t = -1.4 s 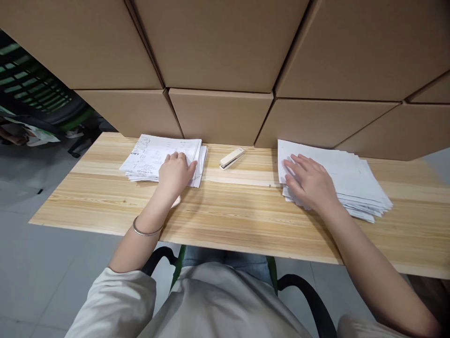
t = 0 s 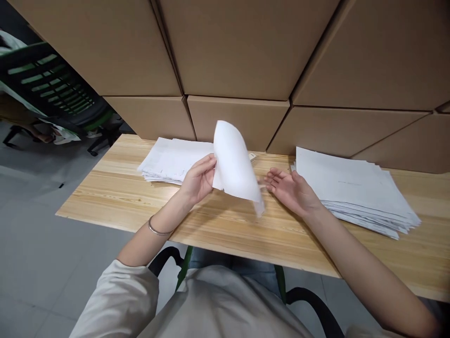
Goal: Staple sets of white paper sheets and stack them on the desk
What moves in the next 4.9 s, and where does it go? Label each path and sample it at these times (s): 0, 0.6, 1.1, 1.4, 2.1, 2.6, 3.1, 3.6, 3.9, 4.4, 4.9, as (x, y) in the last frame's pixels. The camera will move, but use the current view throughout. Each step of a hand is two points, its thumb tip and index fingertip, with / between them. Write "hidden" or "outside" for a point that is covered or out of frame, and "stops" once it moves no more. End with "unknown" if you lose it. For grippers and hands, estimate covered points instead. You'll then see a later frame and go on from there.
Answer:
set of white paper sheets: (236, 167) (266, 173) (264, 184) (248, 179) (262, 174) (262, 175) (260, 183) (251, 205) (250, 206) (252, 204) (254, 204)
left hand: (217, 161)/(218, 159) (223, 176)/(219, 158) (212, 158)/(215, 161) (250, 194)/(257, 186) (228, 165)/(219, 146) (232, 172)/(230, 166) (228, 167)/(230, 170) (222, 181)/(221, 185) (220, 176)/(223, 181) (224, 174)/(226, 178) (225, 175)/(227, 177)
right hand: (289, 168)/(268, 170) (282, 176)/(280, 175) (282, 181)/(278, 183) (273, 178)/(262, 183) (286, 179)/(280, 176) (277, 183)/(277, 172) (283, 177)/(282, 178) (274, 190)/(275, 195) (277, 192)/(277, 194) (256, 174)/(239, 161) (245, 177)/(233, 168)

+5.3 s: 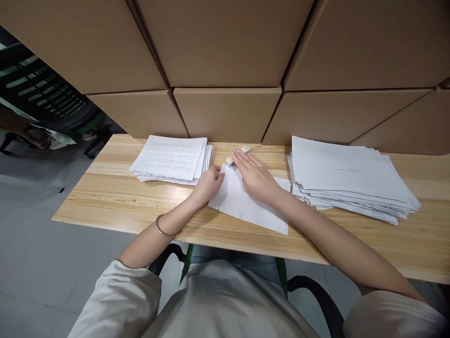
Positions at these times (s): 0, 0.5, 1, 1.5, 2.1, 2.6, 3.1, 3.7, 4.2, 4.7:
set of white paper sheets: (250, 198) (256, 188) (336, 164) (340, 170) stops
set of white paper sheets: (170, 158) (170, 158) (170, 158) (170, 158) (170, 158) (166, 158) (163, 158) (185, 161) (225, 155) (243, 191)
left hand: (221, 175)/(222, 174) (223, 169)/(216, 170) (202, 154)/(202, 146) (196, 154)/(187, 152) (199, 160)/(188, 159) (189, 159)/(191, 157) (189, 157)/(184, 149) (214, 173)/(212, 163) (195, 147)/(196, 151) (218, 173)/(221, 156)
right hand: (247, 173)/(231, 154) (244, 206)/(231, 184) (328, 174)/(315, 150) (318, 178)/(307, 159) (318, 179)/(303, 161) (268, 184)/(253, 174) (231, 191)/(223, 189) (215, 154)/(209, 162) (277, 147)/(272, 152) (365, 124)/(350, 122)

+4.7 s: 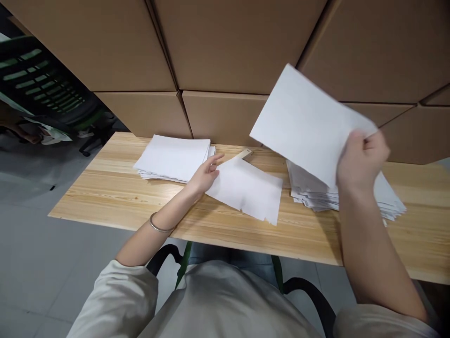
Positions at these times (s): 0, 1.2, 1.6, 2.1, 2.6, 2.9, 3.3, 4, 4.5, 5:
set of white paper sheets: (247, 190) (251, 173) (251, 175) (245, 188) (242, 198) (244, 191) (244, 188) (243, 189) (252, 179) (325, 164)
left hand: (221, 173)/(224, 157) (227, 164)/(226, 165) (225, 166)/(221, 155) (225, 172)/(231, 168) (217, 179)/(222, 180) (218, 175)/(223, 174) (218, 174)/(223, 172) (217, 176)/(223, 174) (219, 165)/(224, 161) (210, 155)/(212, 147)
right hand: (360, 132)/(347, 130) (282, 161)/(274, 159) (278, 164)/(274, 159) (259, 170)/(257, 160) (254, 174)/(252, 179) (253, 171)/(249, 161) (246, 169)/(228, 162) (244, 176)/(234, 159) (239, 201)/(224, 182) (333, 175)/(311, 162)

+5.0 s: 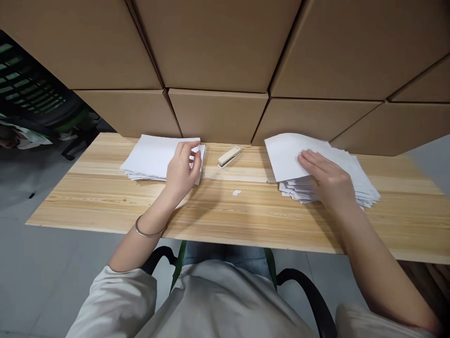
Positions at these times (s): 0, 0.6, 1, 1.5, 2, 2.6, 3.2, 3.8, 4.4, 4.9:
set of white paper sheets: (306, 158) (315, 163) stops
set of white paper sheets: (159, 156) (159, 156) (159, 156) (159, 156) (160, 154) (221, 181) (241, 192) (242, 192) (238, 192) (235, 190)
left hand: (199, 153)/(200, 145) (197, 154)/(198, 144) (195, 160)/(182, 157) (190, 161)/(184, 166) (181, 152)/(181, 158) (222, 172)/(221, 177) (191, 161)/(186, 164) (186, 161)/(186, 153) (220, 167)/(214, 172) (249, 201)/(253, 198)
right hand: (314, 168)/(295, 156) (311, 175)/(298, 162) (304, 169)/(293, 166) (241, 177)/(236, 180) (236, 186)/(234, 186) (250, 177)/(246, 171) (259, 180)/(258, 183) (259, 177)/(260, 184) (255, 176)/(257, 186) (244, 184)/(248, 188)

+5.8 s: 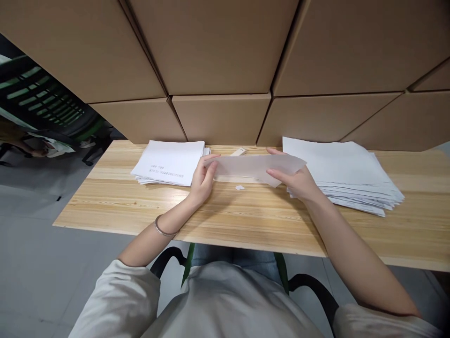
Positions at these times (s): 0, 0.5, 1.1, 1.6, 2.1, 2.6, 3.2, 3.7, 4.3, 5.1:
set of white paper sheets: (253, 168) (250, 169) (247, 198) (248, 200) (247, 201) (247, 200) (241, 200) (256, 160) (323, 158) (326, 161)
left hand: (214, 163)/(217, 156) (215, 165)/(218, 163) (217, 173)/(216, 181) (221, 172)/(220, 170) (221, 172)/(221, 169) (221, 172)/(221, 168) (223, 171)/(220, 173) (211, 156)/(207, 154) (202, 154)/(194, 144) (198, 163)/(192, 160)
right hand: (266, 170)/(265, 154) (277, 158)/(275, 162) (270, 186)/(277, 193) (272, 176)/(283, 188) (238, 172)/(223, 163) (233, 174)/(223, 166) (242, 168)/(237, 150) (255, 178)/(239, 159) (328, 175)/(311, 157) (261, 189)/(250, 178)

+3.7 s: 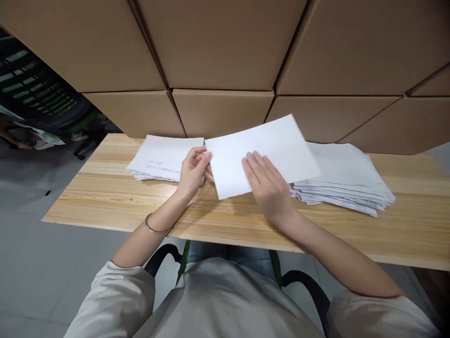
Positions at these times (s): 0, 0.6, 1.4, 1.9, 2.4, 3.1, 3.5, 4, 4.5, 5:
set of white paper sheets: (259, 158) (322, 158) (327, 161) stops
set of white paper sheets: (165, 157) (165, 157) (165, 157) (165, 157) (168, 156) (168, 156) (168, 155) (215, 140) (239, 144) (235, 152)
left hand: (212, 152)/(208, 151) (203, 150)/(194, 139) (198, 159)/(191, 156) (199, 162)/(194, 161) (194, 165)/(195, 167) (188, 161)/(189, 167) (189, 160)/(190, 164) (191, 144)/(189, 150) (201, 147)/(193, 147) (208, 151)/(198, 137)
right hand: (256, 176)/(241, 157) (326, 175)/(311, 157) (262, 187)/(251, 176) (229, 188)/(223, 176) (225, 194)/(223, 172) (222, 203)/(220, 173) (275, 156)/(242, 151) (249, 168)/(238, 158) (261, 159)/(259, 160) (257, 166)/(261, 153)

